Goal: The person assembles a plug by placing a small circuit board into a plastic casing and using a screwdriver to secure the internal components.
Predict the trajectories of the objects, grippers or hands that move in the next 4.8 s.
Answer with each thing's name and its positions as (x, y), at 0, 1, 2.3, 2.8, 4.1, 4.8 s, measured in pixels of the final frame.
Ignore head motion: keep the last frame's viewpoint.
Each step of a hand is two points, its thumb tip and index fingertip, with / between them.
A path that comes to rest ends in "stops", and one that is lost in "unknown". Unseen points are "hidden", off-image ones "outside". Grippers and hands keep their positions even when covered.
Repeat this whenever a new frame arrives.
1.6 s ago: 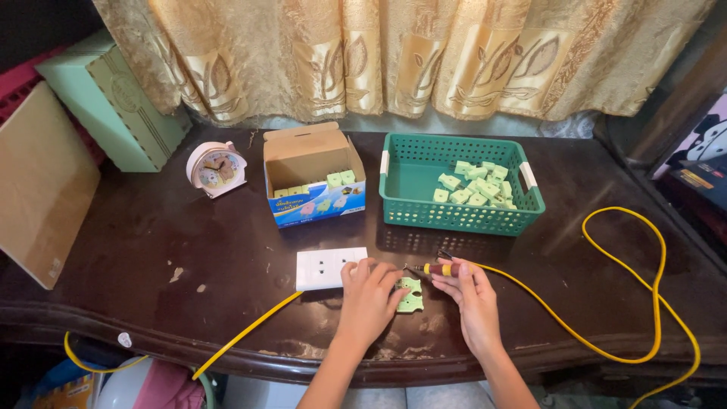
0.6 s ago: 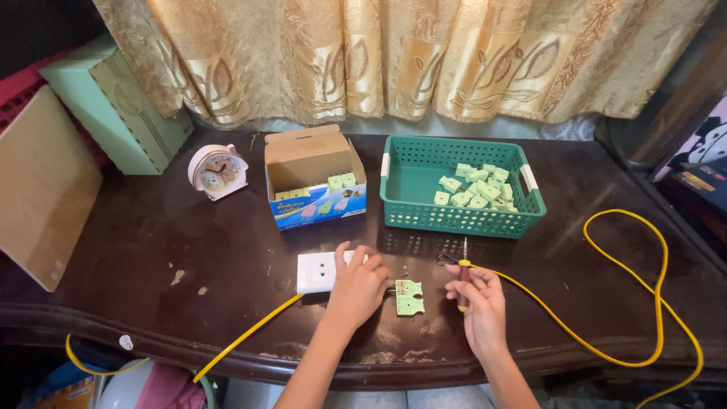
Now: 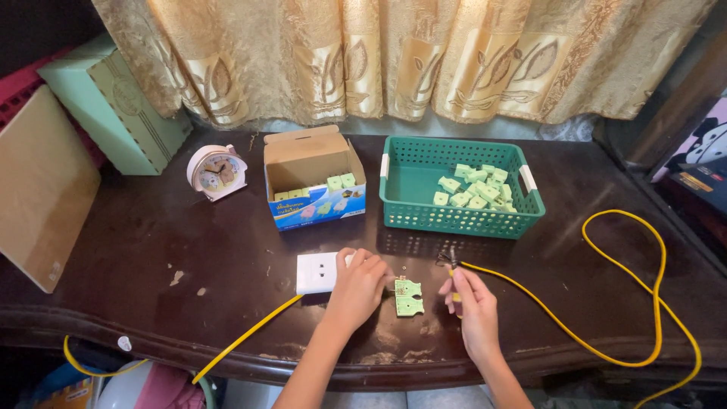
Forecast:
red and yellow screwdriver: (454, 282) (433, 291) stops
left hand: (385, 275)/(383, 284) (401, 283)/(402, 276) (400, 289)/(399, 284) stops
right hand: (457, 274)/(445, 271) (423, 294)/(424, 286) (420, 294)/(429, 288) (422, 294)/(425, 284) (422, 295)/(426, 286) (423, 295)/(431, 289)

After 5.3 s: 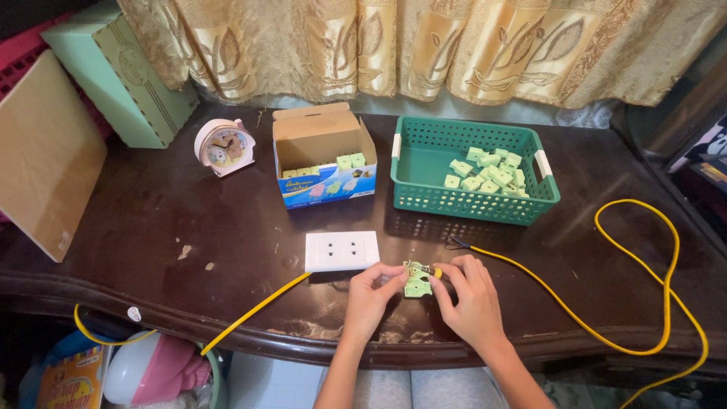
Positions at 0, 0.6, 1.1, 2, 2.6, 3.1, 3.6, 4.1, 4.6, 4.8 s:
red and yellow screwdriver: (437, 273) (438, 273) (438, 274) (432, 288) (435, 280) stops
small metal plug prong: (409, 268) (410, 269) (409, 270) (403, 288) (407, 278) stops
left hand: (406, 275)/(407, 273) (407, 276)/(408, 273) (407, 276)/(408, 273) (399, 295)/(401, 292) (403, 286)/(405, 283) stops
right hand: (434, 279)/(437, 268) (431, 280)/(439, 272) (432, 281)/(435, 270) (427, 288)/(434, 283) (430, 283)/(435, 275) (433, 284)/(438, 274) (432, 281)/(439, 278) (434, 284)/(437, 272) (433, 282)/(440, 279) (433, 283)/(441, 280)

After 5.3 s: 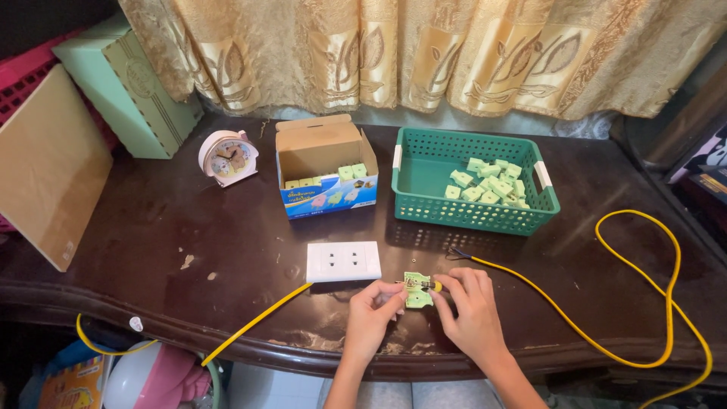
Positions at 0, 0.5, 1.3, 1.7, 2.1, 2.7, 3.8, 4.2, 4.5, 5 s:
small metal plug prong: hidden hidden hidden hidden (406, 271) (414, 276) (410, 280) (411, 284) stops
left hand: (405, 294)/(406, 292) (402, 293)/(404, 292) (392, 288)/(389, 291) (382, 295)/(391, 288) (400, 274)/(399, 281) (410, 284)/(411, 276) (410, 289)/(412, 284) stops

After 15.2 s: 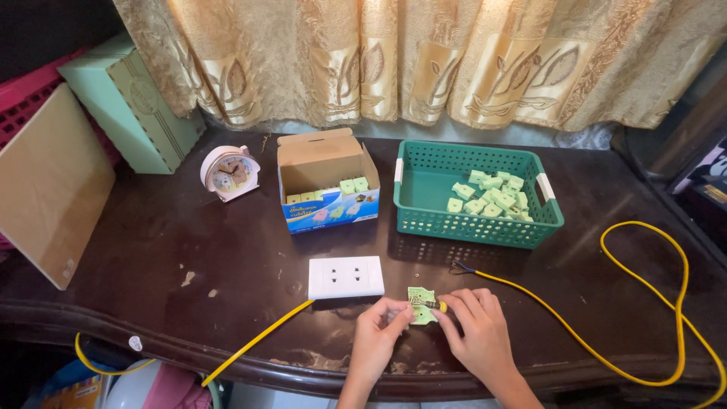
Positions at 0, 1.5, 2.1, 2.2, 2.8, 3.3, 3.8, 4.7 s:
red and yellow screwdriver: (442, 307) (444, 308) (444, 308) (444, 309) (446, 304) (464, 289) (471, 280) (474, 280)
left hand: (411, 310)/(414, 312) (413, 311)/(415, 313) (413, 311)/(415, 312) (413, 311)/(415, 312) (413, 310)/(415, 312) (411, 307)/(414, 309) (409, 307)/(411, 305) (399, 304)/(397, 287)
right hand: (436, 311)/(442, 302) (438, 312)/(445, 304) (440, 311)/(446, 305) (441, 310)/(446, 306) (443, 311)/(444, 298) (460, 295)/(462, 280) (473, 282)/(480, 264) (484, 300)/(483, 299)

